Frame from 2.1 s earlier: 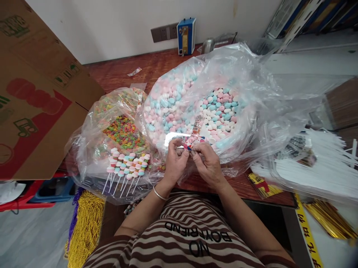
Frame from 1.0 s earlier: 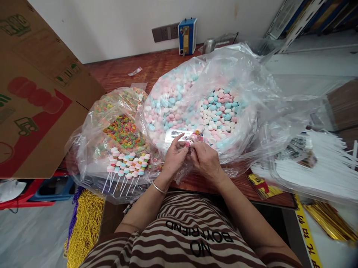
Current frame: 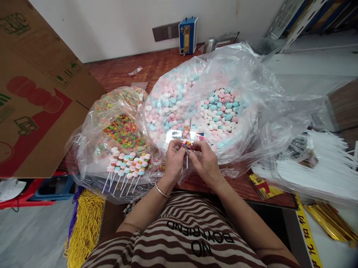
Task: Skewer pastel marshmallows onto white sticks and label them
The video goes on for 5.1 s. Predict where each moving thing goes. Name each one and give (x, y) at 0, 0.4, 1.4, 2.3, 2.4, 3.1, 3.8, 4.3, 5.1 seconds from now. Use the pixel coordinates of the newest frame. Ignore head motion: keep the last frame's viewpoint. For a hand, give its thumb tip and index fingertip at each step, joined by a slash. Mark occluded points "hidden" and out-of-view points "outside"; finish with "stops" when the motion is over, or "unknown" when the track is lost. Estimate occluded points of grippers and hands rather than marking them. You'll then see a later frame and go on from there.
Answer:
marshmallow skewer in printed clear wrapper: (187, 138) (190, 139) (197, 136) (192, 137) (192, 137) (189, 139) (190, 135) (192, 134) (197, 139)
left hand: (187, 146)/(182, 144) (192, 147)/(187, 141) (192, 148)/(186, 142) (196, 148)/(190, 137) (192, 149)/(189, 135) (189, 150)/(187, 145) (194, 148)/(193, 147) (190, 148)/(192, 150) (192, 153)/(194, 159)
right hand: (189, 150)/(190, 147) (194, 149)/(190, 148) (194, 151)/(189, 144) (196, 147)/(193, 147) (195, 148)/(191, 147) (192, 154)/(188, 153) (193, 156)/(187, 151) (192, 162)/(190, 168) (191, 153)/(186, 148)

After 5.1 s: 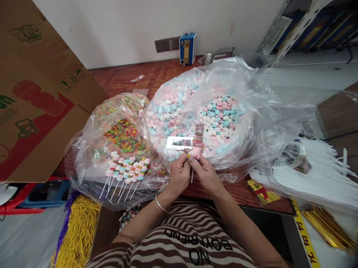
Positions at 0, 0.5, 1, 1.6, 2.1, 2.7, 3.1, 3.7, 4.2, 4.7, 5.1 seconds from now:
marshmallow skewer in printed clear wrapper: (197, 144) (203, 146) (205, 150) (187, 141) (192, 137) (171, 148) (172, 149) (180, 147) (184, 138) (186, 140) (183, 145)
right hand: (191, 158)/(186, 153) (198, 151)/(189, 148) (206, 144)/(198, 141) (194, 159)/(195, 165) (193, 165)/(191, 171) (189, 178)/(187, 183) (188, 175)/(188, 180) (189, 173)/(187, 179) (195, 165)/(191, 169) (194, 158)/(195, 159) (189, 160)/(188, 153)

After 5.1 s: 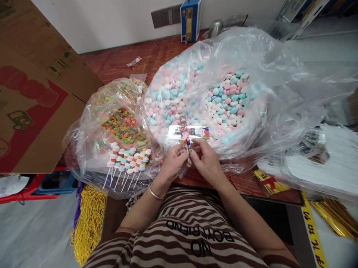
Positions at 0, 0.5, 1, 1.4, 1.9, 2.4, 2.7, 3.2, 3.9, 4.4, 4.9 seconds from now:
marshmallow skewer in printed clear wrapper: (185, 135) (191, 133) (195, 130) (198, 135) (196, 132) (198, 133) (189, 131) (185, 131) (190, 132) (204, 136) (196, 135)
left hand: (193, 152)/(191, 151) (188, 145)/(186, 143) (190, 142)/(187, 135) (194, 143)/(193, 140) (193, 141)/(196, 142) (195, 145)/(198, 144) (192, 141)/(191, 140) (187, 141)/(189, 139) (189, 136)/(187, 138) (202, 144)/(199, 149) (196, 143)/(196, 142)
right hand: (192, 150)/(190, 143) (191, 145)/(190, 141) (194, 141)/(192, 146) (200, 141)/(198, 142) (196, 142)/(194, 135) (200, 141)/(196, 139) (197, 139)/(195, 140) (194, 142)/(189, 141) (196, 152)/(188, 145) (204, 149)/(208, 143) (199, 141)/(197, 133)

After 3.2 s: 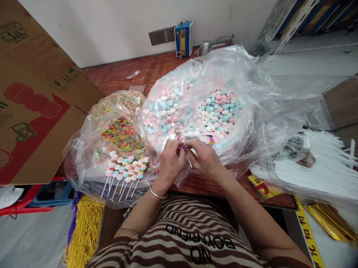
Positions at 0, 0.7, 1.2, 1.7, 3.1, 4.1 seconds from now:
marshmallow skewer in printed clear wrapper: (180, 139) (184, 141) (197, 144) (191, 143) (176, 142) (177, 140)
left hand: (182, 149)/(184, 147) (183, 145)/(182, 146) (196, 151)/(194, 157) (191, 151)/(191, 149) (184, 154)/(185, 154) (180, 151)/(181, 151)
right hand: (188, 150)/(184, 148) (190, 159)/(182, 153) (198, 156)/(201, 150) (193, 148)/(192, 141) (183, 149)/(186, 146) (182, 148)/(181, 144)

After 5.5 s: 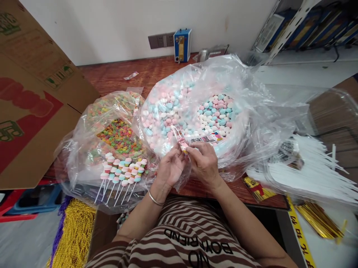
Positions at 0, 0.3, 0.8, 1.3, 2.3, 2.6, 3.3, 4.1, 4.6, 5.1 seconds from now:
marshmallow skewer in printed clear wrapper: (181, 141) (177, 148) (184, 142) (184, 144) (181, 141) (171, 145) (172, 144) (181, 152) (185, 147) (181, 150)
left hand: (181, 148)/(182, 144) (177, 143)/(183, 143) (184, 157)/(186, 150) (182, 155)/(183, 153) (179, 153)/(179, 150) (175, 146)/(176, 144) (186, 151)/(187, 151) (190, 165)/(189, 163) (201, 163)/(200, 160) (195, 166)/(187, 165)
right hand: (189, 152)/(183, 151) (184, 155)/(181, 147) (187, 152)/(182, 153) (186, 152)/(184, 148) (188, 151)/(186, 152) (187, 157)/(181, 157) (188, 162)/(189, 151) (191, 164)/(191, 169) (199, 164)/(196, 168) (219, 190)/(215, 193)

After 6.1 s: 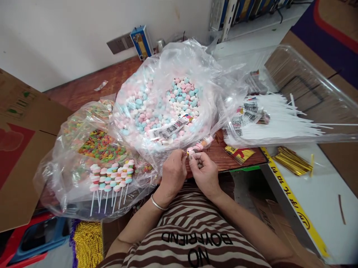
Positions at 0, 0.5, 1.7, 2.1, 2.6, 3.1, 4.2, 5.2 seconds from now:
marshmallow skewer in printed clear wrapper: (199, 146) (194, 141) (184, 135) (188, 135) (189, 133) (195, 173) (176, 152) (108, 229)
gold twist tie: (187, 154) (186, 154) (182, 150) (183, 150) (183, 151) hidden hidden hidden
left hand: (185, 156)/(187, 156) (186, 152)/(185, 154) (179, 152)/(180, 153) (181, 152)/(183, 151) (181, 151)/(183, 150) (168, 182)/(184, 179) (181, 145)/(146, 118) (91, 218)/(97, 213)
right hand: (190, 158)/(191, 160) (188, 155)/(188, 157) (178, 153)/(181, 149) (182, 149)/(185, 153) (183, 149)/(183, 153) (193, 152)/(192, 151) (176, 167)/(180, 170) (142, 179)/(142, 178)

